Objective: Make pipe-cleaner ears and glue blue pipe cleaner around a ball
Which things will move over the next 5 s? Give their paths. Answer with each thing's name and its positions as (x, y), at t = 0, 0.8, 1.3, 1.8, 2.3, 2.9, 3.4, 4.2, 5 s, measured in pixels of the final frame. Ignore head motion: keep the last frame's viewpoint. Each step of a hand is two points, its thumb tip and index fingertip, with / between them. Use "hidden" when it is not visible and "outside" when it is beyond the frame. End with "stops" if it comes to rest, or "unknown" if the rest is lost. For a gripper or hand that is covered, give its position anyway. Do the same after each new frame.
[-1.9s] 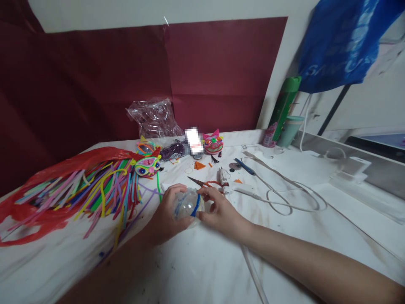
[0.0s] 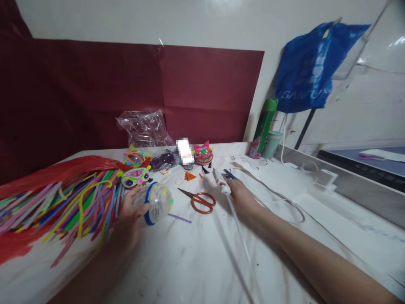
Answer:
clear plastic ball with blue band: (156, 203) (164, 211) (164, 211) (164, 211) (164, 211) (164, 211) (164, 212) (165, 212) (174, 223)
white hot glue gun: (221, 182) (202, 218) (202, 218) (203, 218) (203, 219) (203, 221) (205, 214) (203, 222) (226, 195)
left hand: (150, 201)/(144, 188) (165, 216)/(157, 196) (165, 218)/(158, 197) (165, 217)/(158, 196) (165, 218)/(159, 197) (166, 218)/(159, 196) (166, 219)/(160, 196) (167, 219)/(161, 197) (169, 223)/(167, 202)
right hand: (227, 193)/(223, 188) (209, 228)/(212, 230) (207, 227)/(214, 229) (207, 226)/(215, 229) (208, 227)/(216, 230) (208, 228)/(216, 231) (209, 223)/(215, 227) (209, 229)/(218, 233) (233, 201)/(230, 200)

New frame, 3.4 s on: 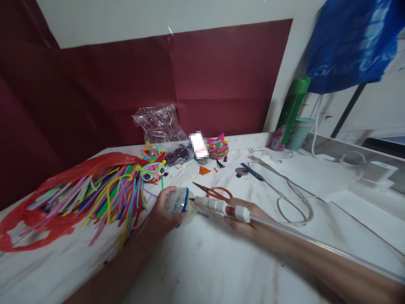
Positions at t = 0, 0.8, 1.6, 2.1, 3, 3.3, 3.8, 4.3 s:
clear plastic ball with blue band: (180, 204) (181, 205) (190, 215) (177, 236) (184, 240) stops
white hot glue gun: (221, 209) (220, 216) (244, 189) (235, 185) stops
left hand: (182, 211)/(175, 189) (183, 212)/(177, 190) (185, 215)/(182, 194) (180, 259)/(173, 213) (187, 271)/(186, 225) (186, 270)/(186, 223) (184, 266)/(185, 222) (184, 267)/(184, 221)
right hand: (227, 218)/(233, 223) (226, 224)/(236, 228) (252, 196)/(248, 195) (224, 177)/(223, 179) (123, 214)/(124, 217) (122, 213)/(125, 217) (125, 217)/(129, 218) (122, 219)/(128, 219)

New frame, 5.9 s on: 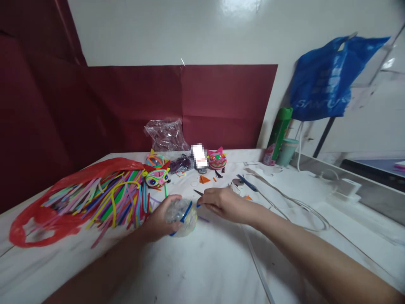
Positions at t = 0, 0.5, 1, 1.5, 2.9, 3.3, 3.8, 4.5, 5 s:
long blue pipe cleaner: (199, 204) (240, 208) (234, 206) (233, 207) stops
left hand: (181, 225)/(182, 199) (186, 215)/(187, 196) (187, 220)/(189, 197) (189, 220)/(190, 198) (189, 221)/(189, 199) (190, 218)/(190, 199) (185, 220)/(187, 199) (186, 221)/(188, 199) (185, 215)/(190, 199)
right hand: (204, 203)/(199, 206) (202, 209)/(200, 213) (197, 212)/(196, 217) (196, 214)/(196, 219) (200, 213)/(200, 213) stops

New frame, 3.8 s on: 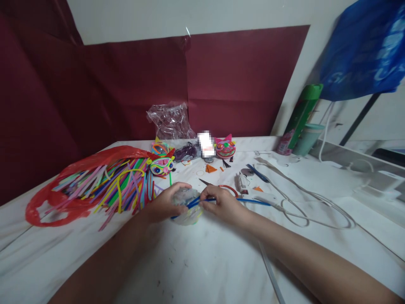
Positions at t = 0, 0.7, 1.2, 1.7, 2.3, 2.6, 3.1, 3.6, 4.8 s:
clear plastic ball with blue band: (188, 206) (188, 207) (188, 209) (187, 209) (190, 205) (190, 204) (191, 205) (190, 205) (183, 190)
long blue pipe cleaner: (238, 200) (237, 200) (238, 201) (234, 202) (238, 197) (237, 197) (236, 198) (238, 193) (192, 158)
left hand: (187, 210)/(190, 188) (189, 211)/(191, 188) (187, 205)/(193, 189) (188, 214)/(192, 190) (190, 212)/(192, 186) (191, 213)/(193, 187) (195, 210)/(193, 187) (190, 206)/(189, 186) (178, 182)/(175, 172)
right hand: (202, 203)/(202, 203) (203, 203)/(202, 205) (202, 203)/(202, 205) (201, 205)/(200, 206) (205, 200)/(203, 202) (205, 201)/(202, 202) (204, 202)/(202, 203) (205, 197)/(202, 199) (257, 195)/(252, 192)

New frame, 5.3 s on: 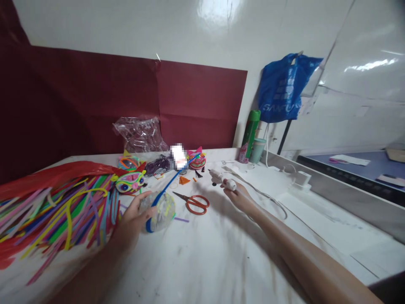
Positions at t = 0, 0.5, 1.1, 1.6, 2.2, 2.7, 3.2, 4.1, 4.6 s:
white hot glue gun: (223, 181) (206, 214) (207, 220) (207, 224) (208, 220) (209, 218) (210, 213) (209, 215) (207, 220)
long blue pipe cleaner: (175, 176) (190, 184) (200, 182) (204, 181) (206, 179) (204, 182) (202, 183) (198, 183) (202, 183)
left hand: (158, 204)/(152, 192) (163, 215)/(156, 196) (164, 217)/(157, 196) (164, 220)/(158, 197) stops
right hand: (227, 190)/(222, 187) (213, 222)/(211, 225) (213, 226)/(209, 227) (210, 229)/(206, 229) (209, 227)/(207, 227) (213, 224)/(212, 225) (215, 222)/(216, 223) (214, 222)/(217, 224) (213, 226)/(219, 228)

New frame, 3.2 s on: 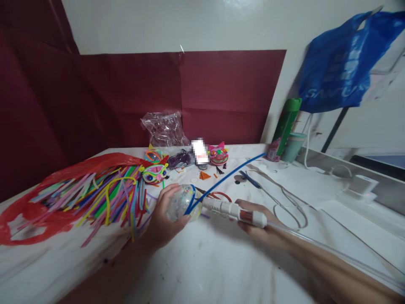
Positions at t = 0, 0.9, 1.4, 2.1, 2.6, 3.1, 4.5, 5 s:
white hot glue gun: (234, 211) (232, 213) (231, 217) (230, 218) (231, 216) stops
long blue pipe cleaner: (225, 178) (220, 178) (225, 179) (220, 180) (222, 181) (222, 181) (215, 182) (216, 181)

